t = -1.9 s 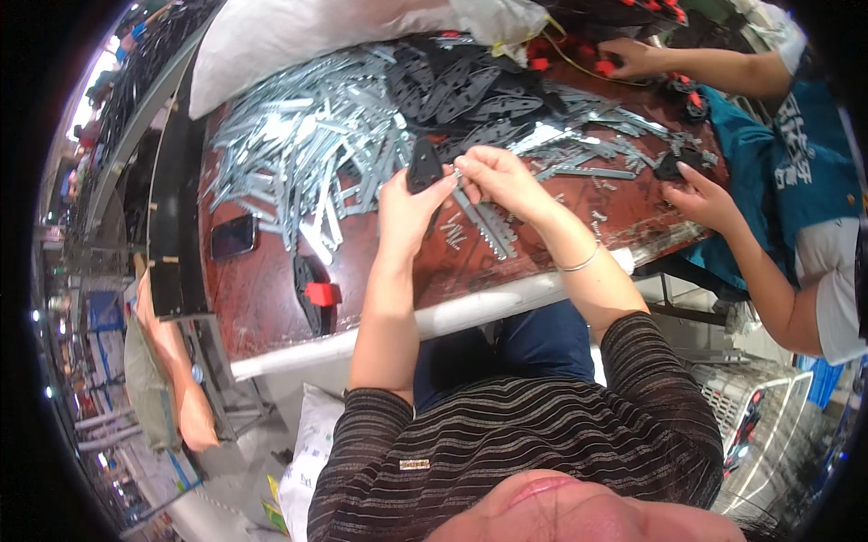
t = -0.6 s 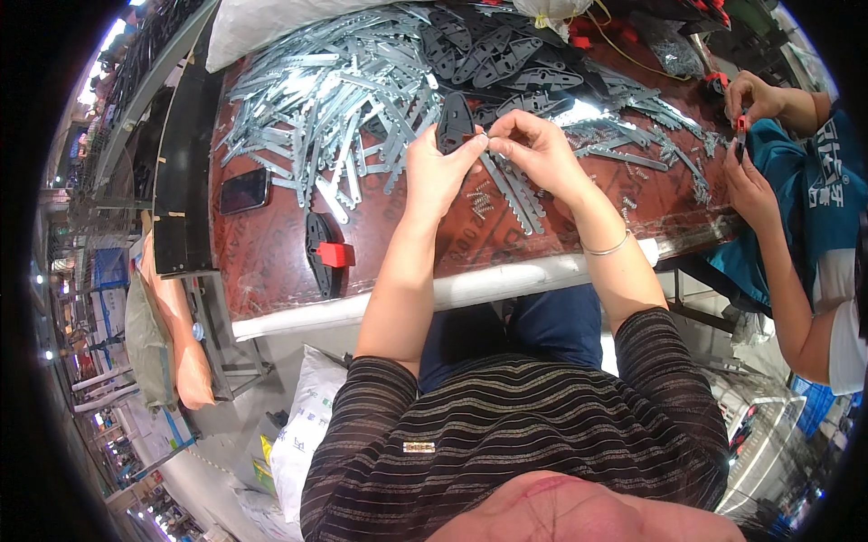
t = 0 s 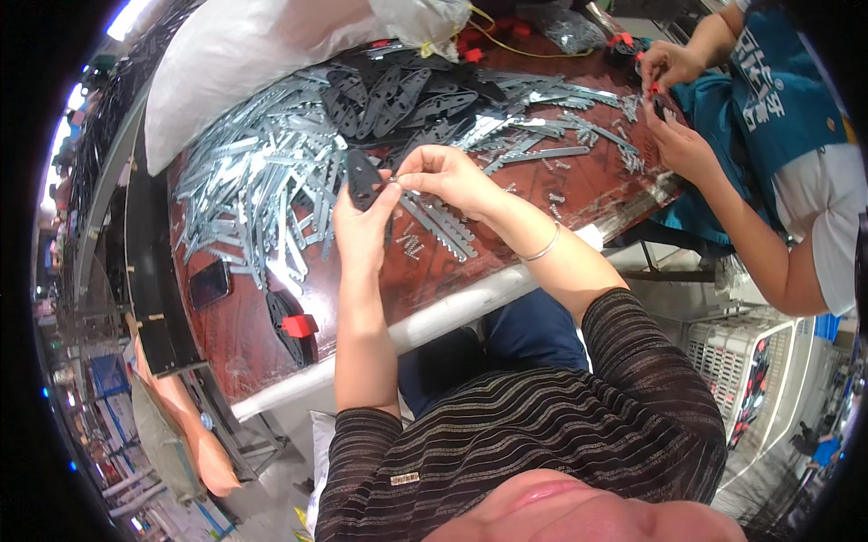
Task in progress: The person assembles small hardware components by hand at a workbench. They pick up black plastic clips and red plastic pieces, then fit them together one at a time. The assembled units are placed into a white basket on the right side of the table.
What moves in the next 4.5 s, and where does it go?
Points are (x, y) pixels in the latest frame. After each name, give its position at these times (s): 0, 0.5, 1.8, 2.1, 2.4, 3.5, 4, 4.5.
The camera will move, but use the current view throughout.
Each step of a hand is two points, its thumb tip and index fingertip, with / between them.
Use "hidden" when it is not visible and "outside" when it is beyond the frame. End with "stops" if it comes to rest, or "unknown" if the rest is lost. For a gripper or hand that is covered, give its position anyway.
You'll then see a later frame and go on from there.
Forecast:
left hand: (396, 186)/(383, 175) (390, 188)/(378, 177) (377, 179)/(370, 160) (374, 184)/(367, 164) (376, 188)/(367, 166) (358, 181)/(349, 177) (351, 181)/(350, 182) (358, 184)/(356, 182)
right hand: (401, 179)/(401, 177) (401, 187)/(404, 183) (403, 186)/(407, 182) (399, 192)/(406, 187) (398, 195)/(406, 188) (403, 183)/(397, 162) (439, 80)/(437, 65) (474, 65)/(478, 50)

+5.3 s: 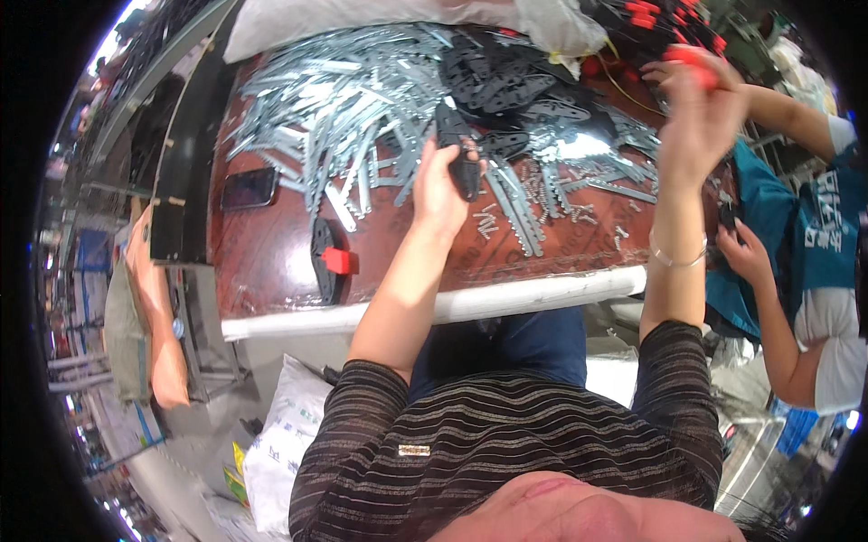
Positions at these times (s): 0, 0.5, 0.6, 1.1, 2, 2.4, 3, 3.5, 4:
black plastic clip: (456, 149) (443, 136) (443, 136) (460, 140) (495, 153) (497, 155) (501, 162) (355, 198) (321, 238)
red plastic piece: (689, 65) (486, 136) (486, 138) (493, 139) (512, 168) (500, 166) (504, 166) (374, 198) (335, 241)
left hand: (453, 144)/(455, 127) (456, 133)/(447, 120) (459, 135)/(450, 121) (485, 146)/(467, 122) (502, 172)/(495, 139) (498, 167)/(482, 131) (494, 159)/(486, 130) (371, 203)/(347, 178) (322, 242)/(301, 230)
right hand: (691, 73)/(690, 62) (485, 137)/(484, 130) (484, 140)/(484, 132) (495, 136)/(490, 132) (518, 120)/(489, 106) (511, 123)/(492, 114) (508, 116)/(485, 114) (510, 119)/(496, 110) (494, 130)/(493, 127)

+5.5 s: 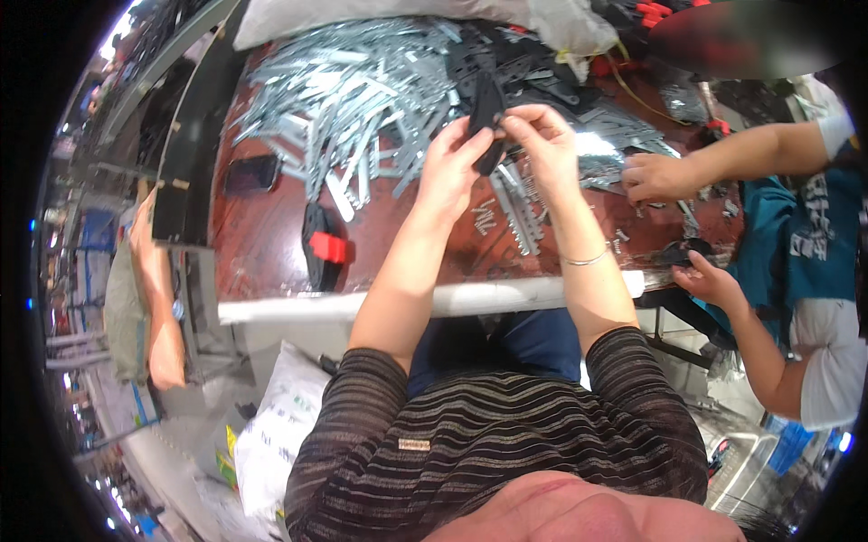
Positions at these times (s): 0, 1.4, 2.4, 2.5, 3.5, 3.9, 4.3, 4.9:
black plastic clip: (486, 119) (480, 116) hidden hidden (533, 193) (531, 169) (484, 151) (479, 113)
red plastic piece: hidden hidden hidden hidden hidden hidden (559, 120) (533, 123)
left hand: (486, 130)/(491, 117) (471, 129)/(474, 108) (495, 143)/(486, 110) (505, 144)/(496, 110) (515, 155)/(513, 140) (524, 175)/(526, 154) (481, 123)/(482, 115) (477, 132)/(475, 109)
right hand: (507, 122)/(507, 114) (489, 136)/(495, 128) (595, 75)/(592, 64) (600, 73)/(599, 65) (556, 205)/(562, 175) (547, 184)/(545, 156) (553, 121)/(552, 99) (526, 131)/(532, 97)

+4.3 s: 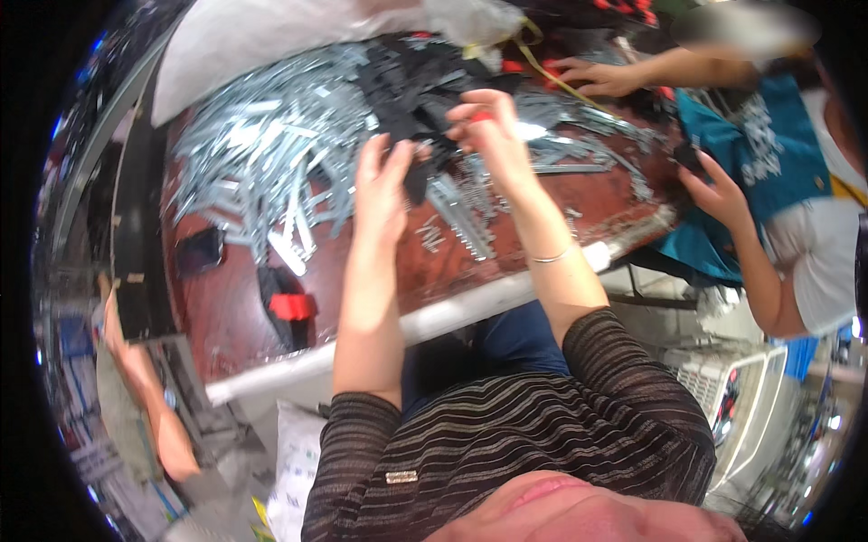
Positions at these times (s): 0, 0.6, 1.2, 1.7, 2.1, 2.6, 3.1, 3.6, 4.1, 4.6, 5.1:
black plastic clip: (414, 169) (398, 134) (416, 143) (398, 154) (396, 156) (394, 160) (405, 148) (430, 164) (439, 167) stops
red plastic piece: (481, 118) (455, 129) (452, 136) (445, 140) (438, 147) (435, 153) (430, 144) (463, 175) (465, 179) (465, 182) (450, 172)
small metal spring: hidden (415, 135) (403, 141) (394, 145) (396, 147) (398, 150) hidden hidden hidden hidden hidden
left hand: (403, 143)/(403, 133) (401, 153)/(394, 130) (419, 160)/(402, 127) (396, 157)/(387, 139) (400, 158)/(388, 137) (401, 159)/(394, 142) (420, 154)/(412, 138) (446, 168)/(438, 152) (458, 180)/(449, 150) (460, 182)/(447, 142) (457, 180)/(438, 144)
right hand: (475, 121)/(470, 98) (450, 139)/(449, 102) (437, 145)/(432, 133) (431, 145)/(430, 131) (424, 150)/(423, 140) (421, 155)/(416, 146) (425, 150)/(421, 142) (459, 122)/(421, 114) (460, 122)/(418, 120) (466, 122)/(427, 136) (456, 118)/(422, 138)

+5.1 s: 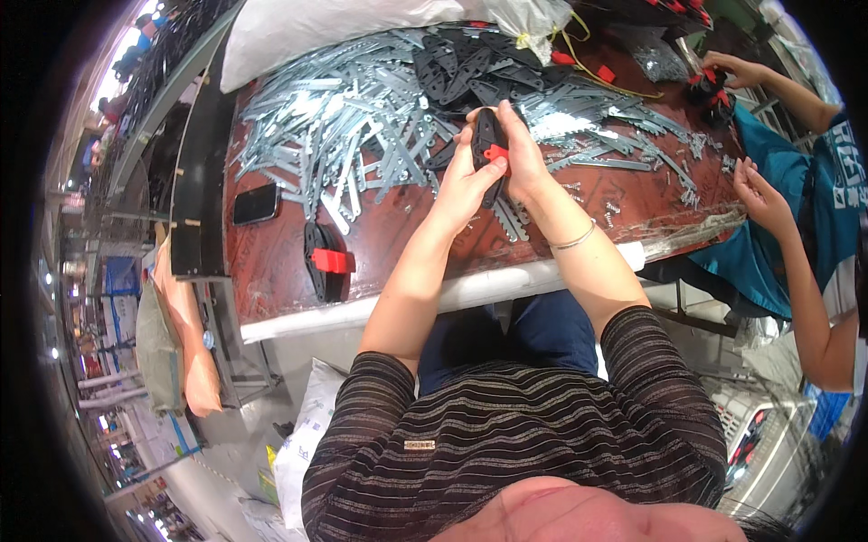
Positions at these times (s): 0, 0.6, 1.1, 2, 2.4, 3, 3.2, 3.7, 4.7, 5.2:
black plastic clip: (488, 149) (304, 257) (320, 244) (319, 255) stops
red plastic piece: (496, 154) (304, 259) (327, 255) stops
black plastic clip: hidden hidden hidden hidden (516, 114) (469, 141) (466, 139) (453, 136) (435, 127) (435, 128)
left hand: (503, 163)/(490, 128) (318, 253)/(281, 238) (347, 254)/(298, 230) (494, 140)/(486, 117) (457, 115)/(505, 133) (468, 130)/(477, 123) (464, 127)/(474, 123) (452, 125)/(455, 116) (426, 113)/(437, 108) (425, 115)/(436, 109)
right hand: (507, 104)/(474, 120) (493, 114)/(476, 116) (485, 117)/(475, 114) (523, 91)/(539, 70) (542, 115)/(538, 103) (660, 101)/(708, 75) (719, 152)/(739, 141) (762, 186)/(780, 173) (501, 207)/(498, 188) (488, 221)/(491, 214)

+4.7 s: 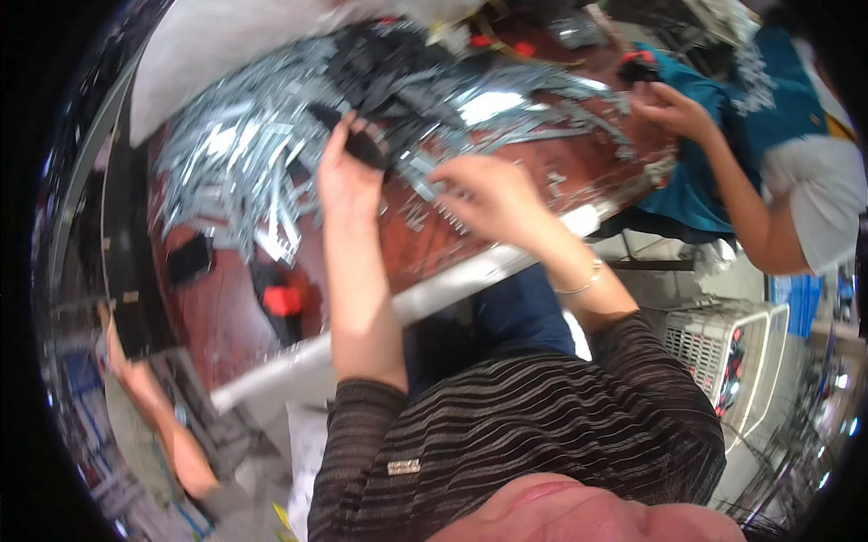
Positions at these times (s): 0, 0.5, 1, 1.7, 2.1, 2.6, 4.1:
black plastic clip: (351, 138) (352, 139) (366, 142) (382, 138) (398, 137) (396, 138) (377, 139)
small metal spring: hidden hidden hidden (392, 123) (409, 131) (407, 137) hidden
left hand: (340, 125)/(351, 118) (339, 128)/(349, 119) (375, 137)/(368, 124) (388, 135)/(385, 116) (402, 133)/(398, 114) (398, 143)/(389, 121) (373, 131)/(373, 124)
right hand: (442, 203)/(434, 185) (428, 221)/(429, 214) (416, 136)/(407, 126) (407, 125)/(407, 119) (420, 124)/(428, 101) (406, 139)/(417, 111) (473, 34)/(483, 29)

